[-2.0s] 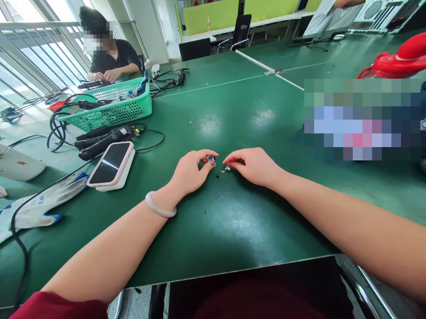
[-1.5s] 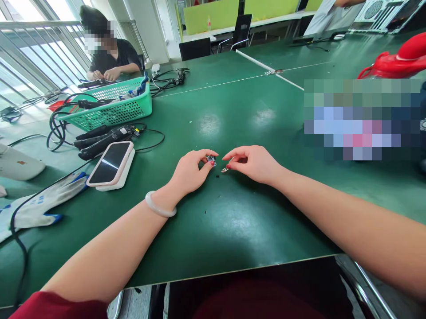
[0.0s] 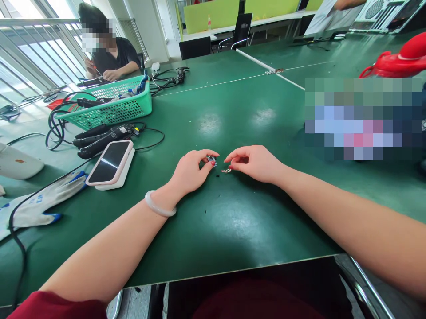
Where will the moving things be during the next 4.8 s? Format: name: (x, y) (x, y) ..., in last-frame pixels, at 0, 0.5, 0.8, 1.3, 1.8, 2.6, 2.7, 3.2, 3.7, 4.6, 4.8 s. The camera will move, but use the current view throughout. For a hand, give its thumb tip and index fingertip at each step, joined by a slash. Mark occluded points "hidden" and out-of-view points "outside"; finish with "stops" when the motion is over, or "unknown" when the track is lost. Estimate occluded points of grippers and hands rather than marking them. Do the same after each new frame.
small blue switch housing: (211, 159) (211, 159) (212, 159) (212, 160) (212, 163) (215, 165) (216, 166) (219, 169) (215, 162) stops
left hand: (214, 162)/(218, 157) (214, 162)/(218, 157) (214, 162)/(218, 157) (214, 162)/(218, 157) (216, 168)/(215, 161) (224, 174)/(215, 166) (224, 174)/(216, 166) (227, 179)/(218, 169) (221, 165)/(215, 161) (222, 167)/(214, 160) (224, 168)/(215, 161)
right hand: (229, 167)/(225, 165) (231, 167)/(228, 167) (229, 167)/(230, 172) (222, 170)/(224, 173) (223, 167)/(226, 170) (220, 166)/(221, 170) (221, 167)/(223, 171) (220, 172)/(225, 167) (233, 163)/(233, 158) (224, 162)/(217, 163) (223, 162)/(217, 163)

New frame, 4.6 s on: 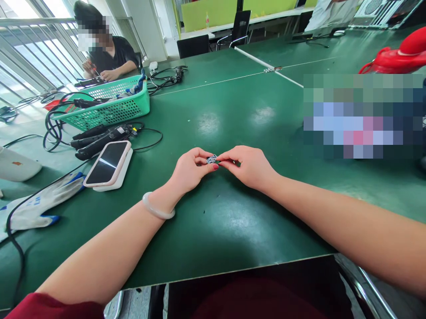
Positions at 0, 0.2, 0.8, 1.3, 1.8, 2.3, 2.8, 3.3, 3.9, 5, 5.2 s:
tiny metal contact piece: (229, 166) (229, 166) (229, 166) (229, 166) (229, 167) (230, 171) hidden hidden hidden (224, 159) (224, 159)
right hand: (222, 162)/(215, 163) (221, 162)/(215, 163) (222, 162)/(215, 162) (236, 164)/(232, 163) (233, 163)/(234, 168) (230, 165)/(228, 166) (230, 159)/(227, 163) (230, 156)/(229, 161) (230, 163)/(226, 162) (230, 158)/(225, 160) (229, 157)/(225, 159)

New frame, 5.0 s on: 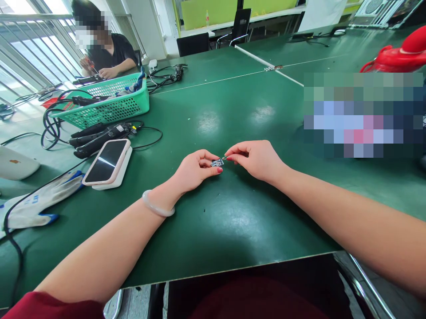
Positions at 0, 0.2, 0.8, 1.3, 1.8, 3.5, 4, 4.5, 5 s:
left hand: (223, 170)/(218, 161) (223, 170)/(218, 162) (225, 174)/(218, 166) (225, 171)/(219, 165) (222, 169)/(219, 160) (160, 151)/(161, 150) (153, 146)/(157, 145) (196, 150)/(202, 147) (206, 153)/(211, 153)
right hand: (230, 156)/(225, 158) (229, 155)/(225, 157) (222, 166)/(218, 166) (222, 164)/(216, 164) (223, 161)/(219, 157) (231, 149)/(235, 156) (231, 148)/(235, 158) (224, 168)/(221, 160) (220, 173)/(212, 168)

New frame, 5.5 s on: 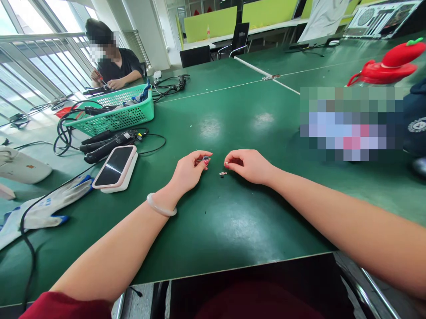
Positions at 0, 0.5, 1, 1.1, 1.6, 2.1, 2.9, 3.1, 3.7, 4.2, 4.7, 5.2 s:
left hand: (207, 161)/(212, 156) (207, 163)/(212, 155) (208, 164)/(212, 155) (207, 164)/(212, 155) (208, 164)/(212, 155) (207, 164)/(212, 155) (206, 164)/(211, 155) (206, 164)/(211, 155) (209, 166)/(212, 155) (215, 170)/(216, 158) stops
right hand: (226, 165)/(225, 168) (222, 176)/(222, 176) (223, 172)/(223, 172) (223, 175)/(225, 176) (228, 162)/(223, 168) (229, 165)/(220, 166) (229, 172)/(226, 171) (229, 167)/(228, 172) (233, 164)/(228, 165) (231, 156)/(226, 154) (231, 158)/(226, 161) (232, 153)/(227, 155)

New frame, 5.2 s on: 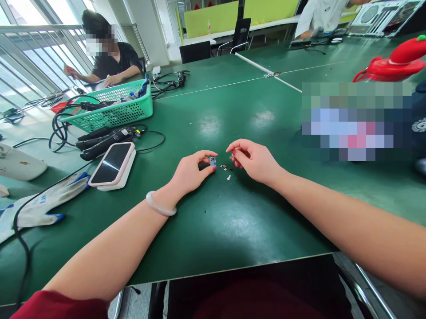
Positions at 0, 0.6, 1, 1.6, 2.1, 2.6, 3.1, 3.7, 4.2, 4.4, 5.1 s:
tiny metal contact piece: (230, 156) (226, 153) (223, 162) hidden hidden hidden hidden hidden hidden hidden hidden
left hand: (213, 168)/(216, 157) (214, 168)/(217, 156) (218, 170)/(222, 158) (221, 171)/(225, 159) (221, 171)/(226, 159) (221, 171)/(225, 158) (221, 172)/(226, 159) (221, 172)/(227, 159) (220, 169)/(223, 156) (222, 170)/(224, 157) (221, 171)/(226, 157)
right hand: (233, 152)/(227, 153) (230, 154)/(227, 153) (228, 162)/(222, 164) (227, 163)/(222, 165) (226, 164)/(222, 166) (225, 163)/(221, 165) (225, 165)/(222, 166) (224, 164)/(222, 168) (225, 163)/(224, 161) stops

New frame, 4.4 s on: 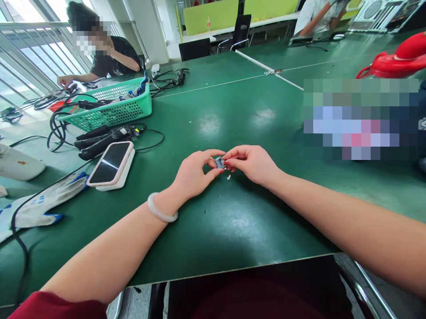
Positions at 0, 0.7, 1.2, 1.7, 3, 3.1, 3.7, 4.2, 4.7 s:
small blue switch housing: (220, 162) (219, 163) (218, 166) (209, 161) (215, 165) (216, 166) (216, 166) (218, 168) (221, 171)
left hand: (221, 170)/(224, 156) (221, 170)/(226, 156) (220, 172)/(226, 155) (213, 162)/(218, 160) (219, 172)/(218, 164) (220, 173)/(219, 164) (217, 171)/(217, 162) (224, 176)/(221, 167) (225, 180)/(223, 169)
right hand: (223, 163)/(223, 162) (223, 162)/(223, 162) (222, 166)/(219, 169) (227, 165)/(228, 168) (221, 165)/(220, 168) (220, 166)/(221, 169) (231, 174)/(231, 180) (223, 167)/(224, 171) (220, 174)/(226, 165)

